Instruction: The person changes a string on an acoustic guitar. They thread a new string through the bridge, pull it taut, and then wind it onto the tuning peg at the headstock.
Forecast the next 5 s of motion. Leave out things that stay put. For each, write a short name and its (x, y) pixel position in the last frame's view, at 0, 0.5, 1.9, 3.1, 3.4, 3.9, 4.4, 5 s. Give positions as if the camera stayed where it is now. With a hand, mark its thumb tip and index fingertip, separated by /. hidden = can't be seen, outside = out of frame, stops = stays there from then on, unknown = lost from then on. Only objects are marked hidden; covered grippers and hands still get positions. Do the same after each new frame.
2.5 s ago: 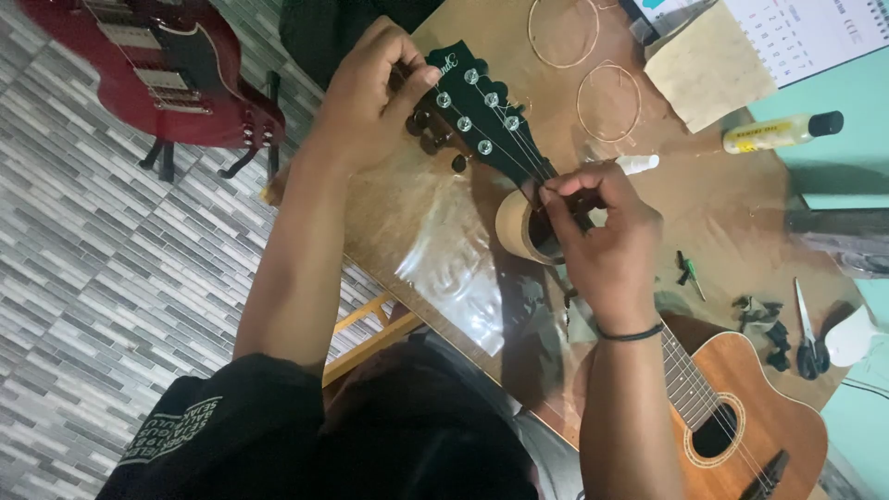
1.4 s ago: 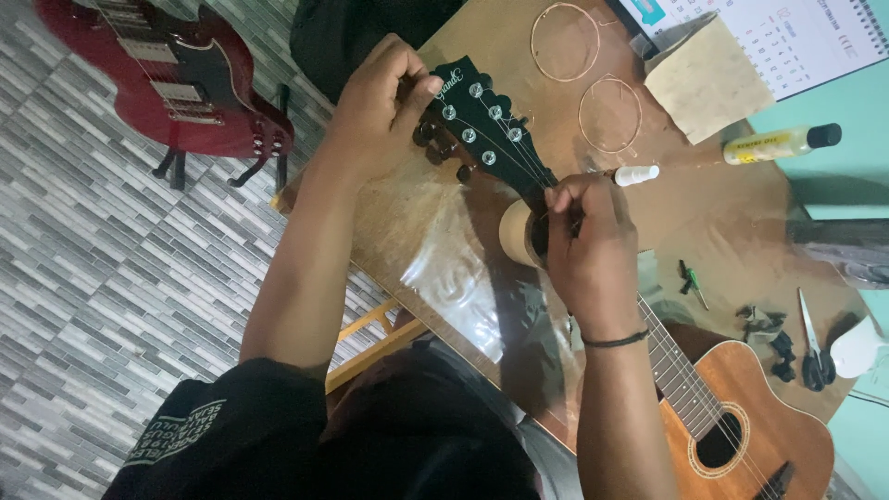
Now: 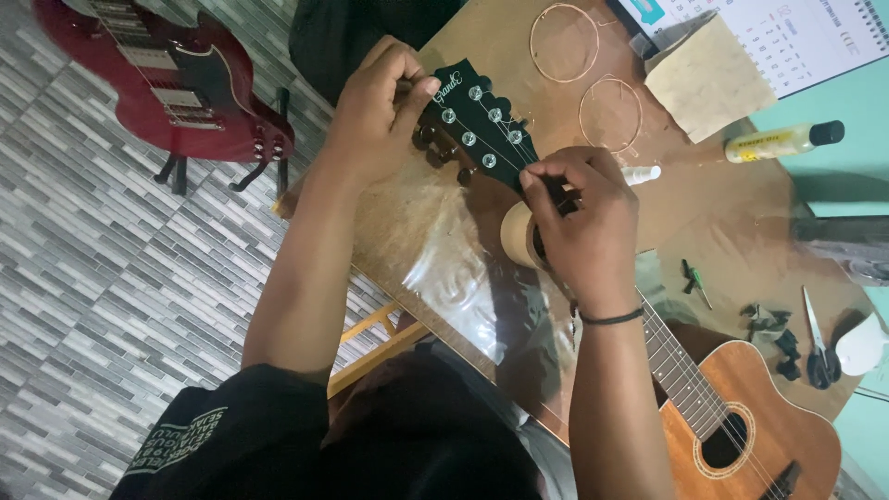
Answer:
right hand: (531, 174)/(529, 174) (551, 181)/(556, 164) (433, 137)/(409, 154) (424, 141)/(411, 149) (421, 140)/(411, 129) (414, 128)/(412, 152) (426, 141)/(402, 121) (404, 134)/(417, 157)

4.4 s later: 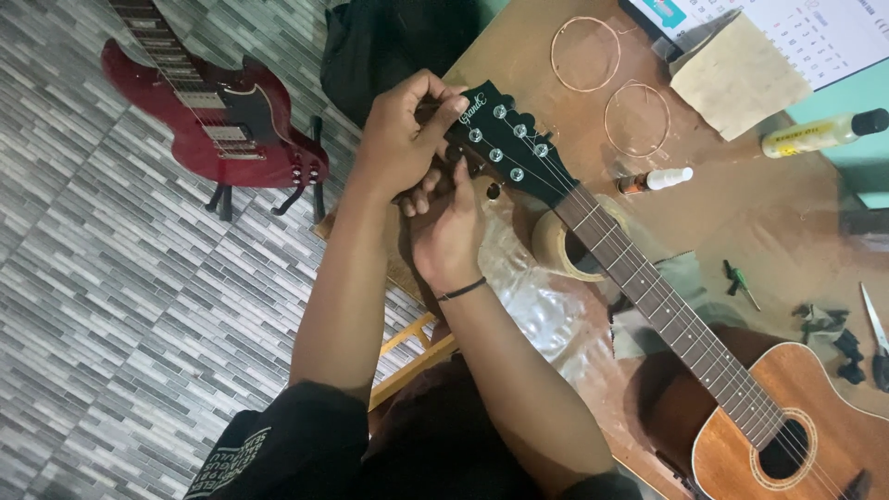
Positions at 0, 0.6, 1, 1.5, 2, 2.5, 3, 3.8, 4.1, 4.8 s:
right hand: (459, 161)/(435, 143) (438, 155)/(451, 176) (462, 158)/(443, 164) (446, 153)/(438, 186) (449, 150)/(439, 181) (461, 159)/(437, 184) (450, 152)/(437, 183) (455, 155)/(434, 187) (441, 149)/(448, 176) (449, 150)/(436, 181)

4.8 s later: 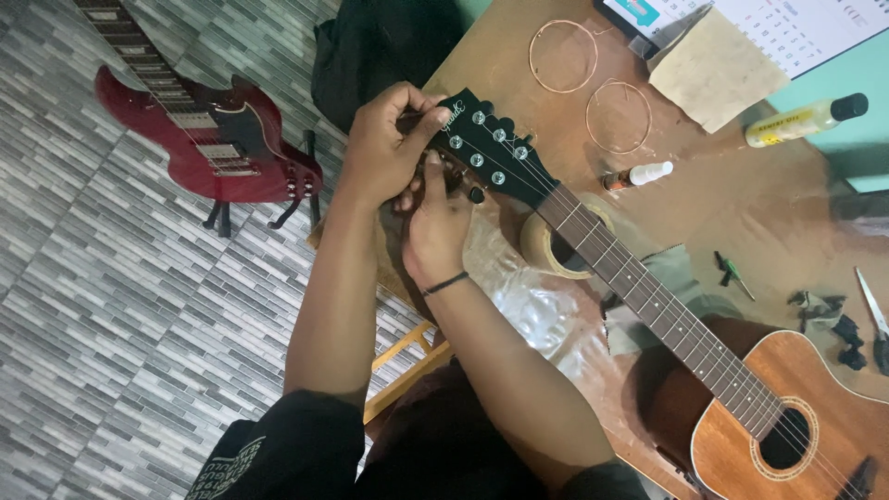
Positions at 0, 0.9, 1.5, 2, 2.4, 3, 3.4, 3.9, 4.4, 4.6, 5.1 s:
right hand: (432, 156)/(421, 187) (432, 159)/(418, 194) (445, 164)/(425, 187) (428, 159)/(430, 173) (443, 164)/(420, 193) (442, 160)/(419, 193) (426, 153)/(428, 167) (445, 161)/(423, 192) stops

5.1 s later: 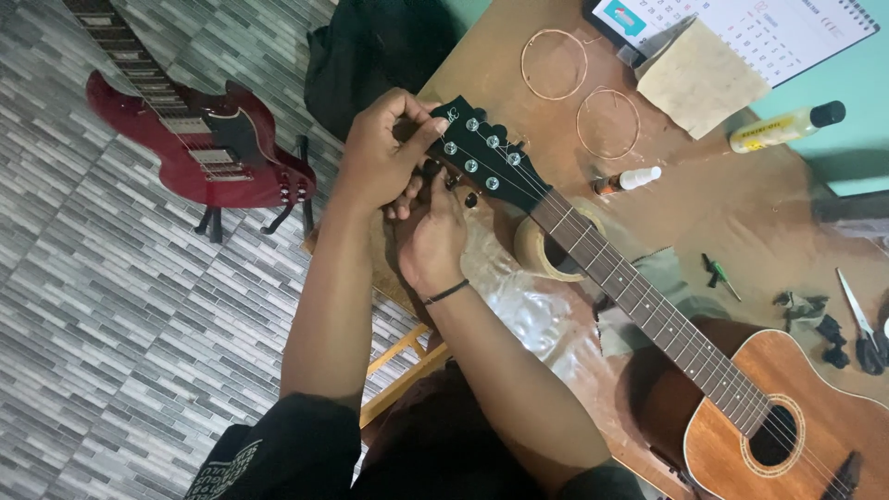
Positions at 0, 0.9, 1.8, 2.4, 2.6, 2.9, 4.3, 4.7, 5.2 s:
right hand: (440, 169)/(418, 191) (437, 173)/(419, 199) (421, 165)/(423, 162) (437, 176)/(419, 183) (437, 171)/(418, 183) (431, 167)/(414, 191) (440, 176)/(418, 175) (440, 170)/(420, 169) (447, 156)/(406, 184)

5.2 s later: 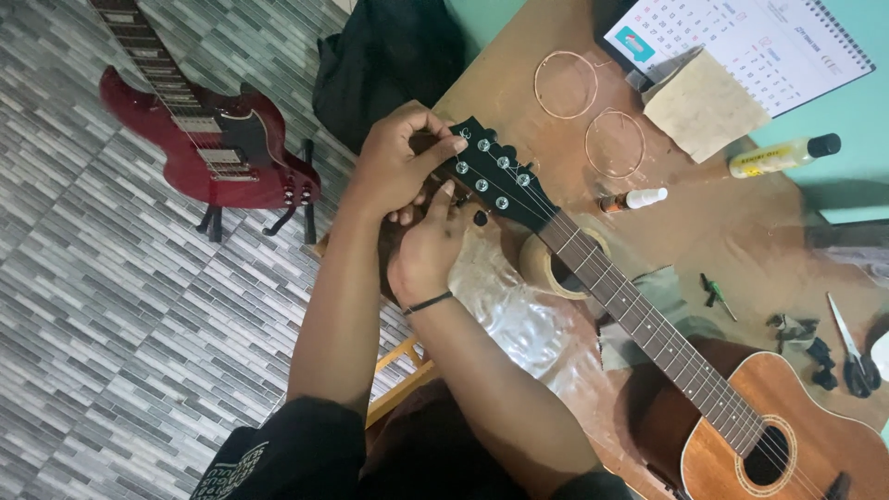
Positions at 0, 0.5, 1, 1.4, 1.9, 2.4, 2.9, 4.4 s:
left hand: (461, 141)/(448, 148) (464, 140)/(450, 147) (470, 141)/(448, 146) (448, 143)/(435, 141) (685, 334)/(700, 312) (765, 478)/(790, 431) (747, 479)/(774, 419) (619, 154)/(592, 131)
right hand: (463, 168)/(423, 193) (447, 161)/(433, 172) (431, 168)/(422, 178) (576, 407)/(579, 392) (765, 473)/(780, 474) (774, 481)/(779, 479) (765, 475)/(780, 431) (682, 437)/(740, 400)

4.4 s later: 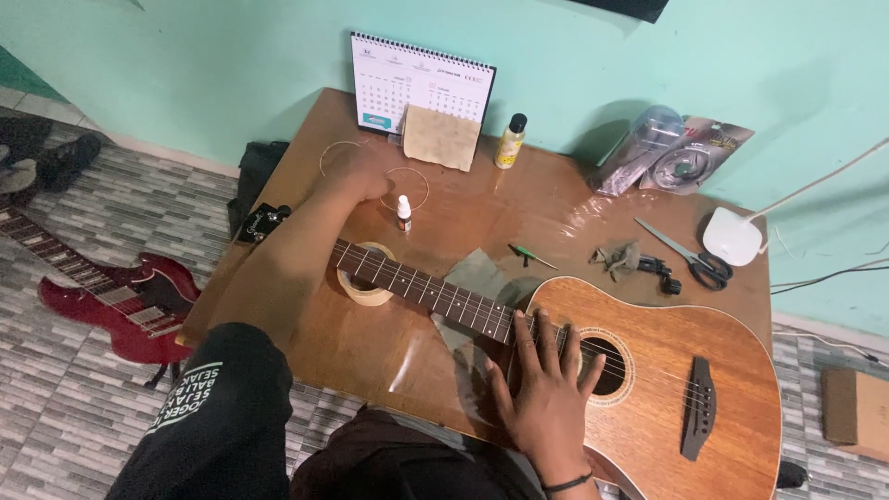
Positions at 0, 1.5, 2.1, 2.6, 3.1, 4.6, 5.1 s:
coiled bronze guitar string: (404, 189) (547, 499) (538, 488) outside (522, 460) (509, 452) (522, 454)
left hand: (394, 184)/(375, 178) outside (529, 494)/(508, 451) outside (502, 475)/(521, 460) (487, 470)/(490, 404) (496, 488)/(505, 424)
right hand: (489, 365)/(519, 314) outside outside outside (570, 468)/(570, 496) (575, 436)/(563, 434) (550, 447)/(567, 445)

